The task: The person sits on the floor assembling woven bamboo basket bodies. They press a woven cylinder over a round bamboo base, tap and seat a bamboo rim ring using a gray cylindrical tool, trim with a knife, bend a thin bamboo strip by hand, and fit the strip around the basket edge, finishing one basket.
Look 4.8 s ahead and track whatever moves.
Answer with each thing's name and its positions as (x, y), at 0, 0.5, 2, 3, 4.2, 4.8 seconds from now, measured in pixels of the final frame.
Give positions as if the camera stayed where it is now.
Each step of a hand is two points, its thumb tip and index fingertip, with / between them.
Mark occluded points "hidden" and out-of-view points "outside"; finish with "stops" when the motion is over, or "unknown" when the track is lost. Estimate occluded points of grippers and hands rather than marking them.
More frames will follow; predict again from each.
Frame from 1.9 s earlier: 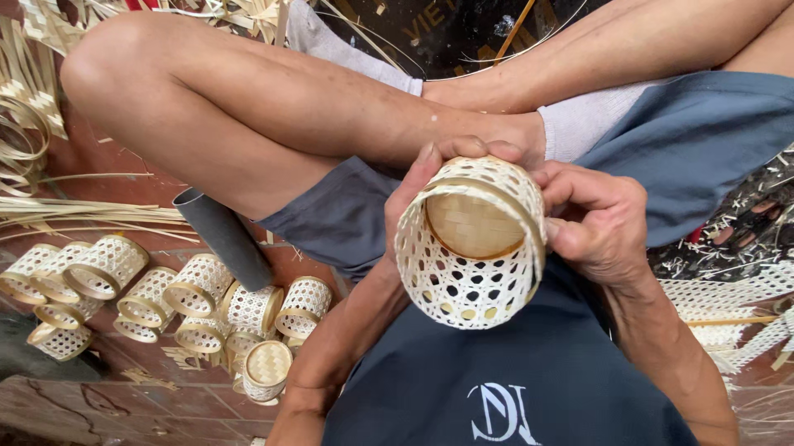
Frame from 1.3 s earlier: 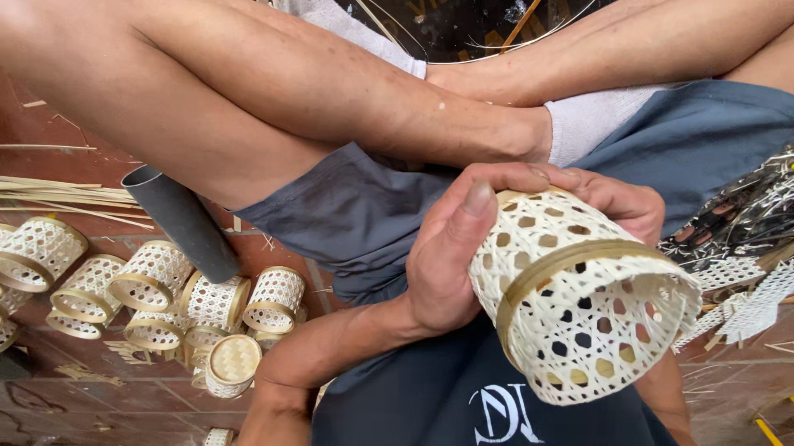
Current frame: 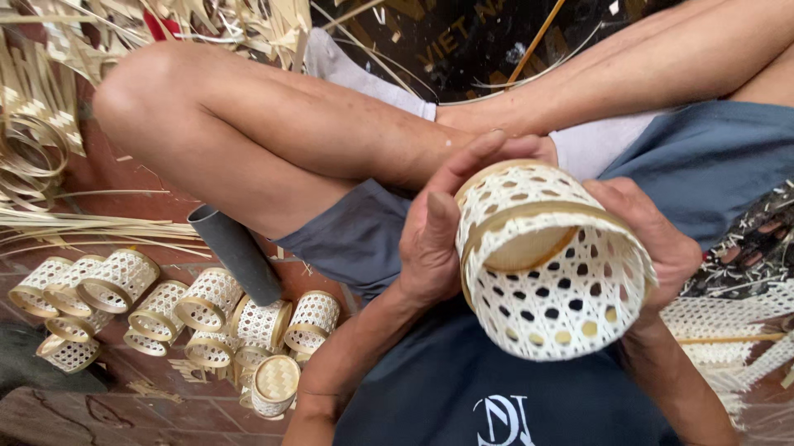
woven bamboo basket: (552, 258) outside outside outside outside outside
left hand: (443, 190)/(489, 142) outside (462, 13)/outside outside (344, 70)/(334, 36) (389, 130)/(397, 106)
right hand: (586, 215)/(590, 179) outside outside outside outside outside

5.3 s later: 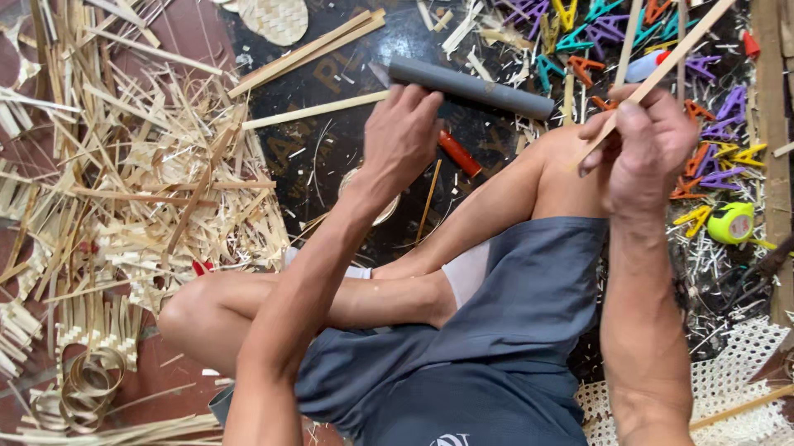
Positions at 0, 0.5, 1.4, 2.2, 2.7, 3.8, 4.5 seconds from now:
long gray pipe: (471, 88) (547, 33) (405, 208) (393, 224) (372, 225) (490, 430) (427, 270)
thin bamboo strip: (658, 77) (665, 161) (520, 265) (411, 274) (417, 260) (437, 400) (433, 269)
left hand: (430, 124)/(429, 108) (485, 105)/(480, 70) (380, 240)/(426, 253) (395, 244)/(378, 216) (382, 239)/(360, 209) (431, 382)/(468, 401) (424, 289)/(406, 266)
right hand: (630, 105)/(615, 101) (628, 148)/(603, 138) (685, 254)/(664, 254) (431, 335)/(429, 317) (472, 312)/(461, 298) (433, 360)/(440, 364) (453, 276)/(470, 263)

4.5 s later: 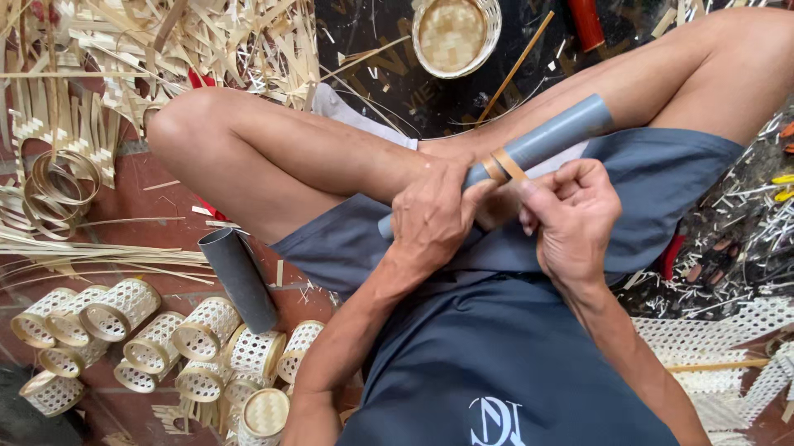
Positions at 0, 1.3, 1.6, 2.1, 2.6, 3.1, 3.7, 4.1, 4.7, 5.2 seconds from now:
long gray pipe: (499, 165) outside outside (314, 49) stops
thin bamboo strip: (506, 166) (464, 108) (514, 91) (542, 237) (564, 251) (526, 220) (484, 206) (478, 205) (479, 196) (452, 242)
dark cutting pliers: (711, 261) (711, 261) (711, 261) (711, 261) (711, 261) (621, 285) (563, 295) (539, 301) (548, 288) (589, 283)
left hand: (487, 187)/(472, 154) (196, 1)/(193, 3) outside (471, 227)/(480, 222) (540, 266)/(549, 260) (576, 257)/(585, 249) (541, 272)/(531, 272) (515, 282)/(503, 282) (522, 261)/(509, 263) (385, 154)/(424, 143)
right hand: (531, 181)/(555, 171) (443, 160)/(455, 139) (483, 158)/(489, 141) (574, 240)/(598, 229) (677, 269)/(718, 269) (621, 316)/(631, 280) (570, 340)/(581, 334) (561, 355)/(562, 351) (557, 331)/(541, 314) (585, 284)/(592, 277)

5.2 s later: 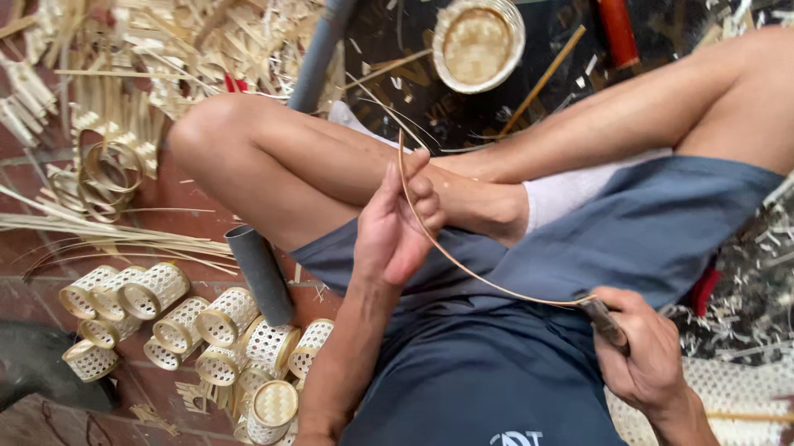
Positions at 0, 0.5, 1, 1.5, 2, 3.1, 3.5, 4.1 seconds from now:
thin bamboo strip: (457, 263) (430, 192) (431, 198) (427, 201) (432, 198) (428, 202) (588, 317) (682, 296)
dark cutting pliers: (604, 321) (600, 273) (555, 286) (532, 295) (533, 291) (755, 299) hidden hidden
left hand: (393, 169)/(433, 160) (504, 254)/(514, 248) (512, 267)/(506, 261) (485, 271)/(478, 267) (497, 280)/(482, 270) (264, 222)/(311, 233) (449, 423)/(476, 412) (649, 403)/(632, 390)
right hand: (601, 321)/(609, 314) (601, 303)/(609, 275) (565, 318)/(561, 310) (543, 338)/(545, 326) (548, 337)/(552, 329) (745, 305)/(751, 297) (753, 306)/(696, 276) (733, 261)/(724, 272)

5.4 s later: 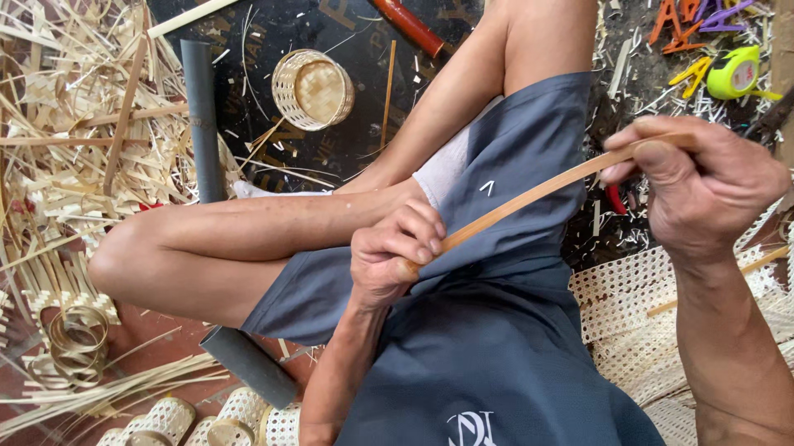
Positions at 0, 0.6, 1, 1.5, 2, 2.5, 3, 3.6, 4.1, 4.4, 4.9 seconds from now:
woven bamboo basket: (313, 89) (313, 89) (313, 89) (313, 89) (307, 81) (299, 70) (299, 70) (299, 70) (299, 70) (325, 73) (329, 73)
thin bamboo strip: (540, 192) (520, 135) (451, 115) (491, 124) (532, 121) (504, 98) (490, 79) (372, 95) (338, 88) (323, 47) (327, 48)
left hand: (417, 277)/(432, 266) (468, 187)/(459, 207) (344, 176)/(357, 184) (265, 110)/(265, 99) unknown
right hand: (642, 135)/(636, 125) (552, 76)/(551, 85) (542, 60)/(517, 65) (597, 55)/(593, 78) (651, 70)/(646, 103) (627, 31)/(624, 67) outside/(597, 35) (513, 60)/(497, 70) (397, 147)/(386, 130) (378, 121)/(371, 111) (384, 121)/(380, 109)

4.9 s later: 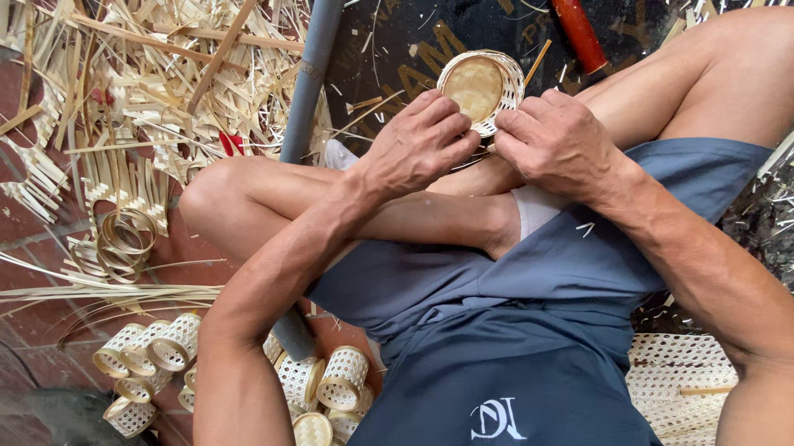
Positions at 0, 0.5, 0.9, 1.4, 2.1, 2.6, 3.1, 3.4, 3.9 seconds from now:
woven bamboo basket: (480, 90) (479, 92) (479, 92) (481, 86) (474, 84) (476, 80) (470, 79) (461, 75) (454, 71)
thin bamboo strip: (481, 55) (479, 56) (477, 56) (480, 56) (471, 45) (472, 43) (469, 41) (463, 42) (458, 42)
left hand: (461, 155)/(473, 135) (461, 154)/(470, 136) (468, 142)/(470, 126) (471, 149)/(479, 127) (468, 143)/(476, 116) (472, 116)/(468, 120) (450, 132)/(460, 116) (450, 133)/(444, 126) (453, 137)/(465, 116)
right hand: (510, 151)/(510, 137) (513, 152)/(513, 140) (510, 155)/(512, 140) (521, 156)/(523, 141) (514, 143)/(510, 126) (515, 140)/(511, 128) (503, 132)/(506, 121) (473, 120)/(487, 113) (483, 110)/(483, 96)

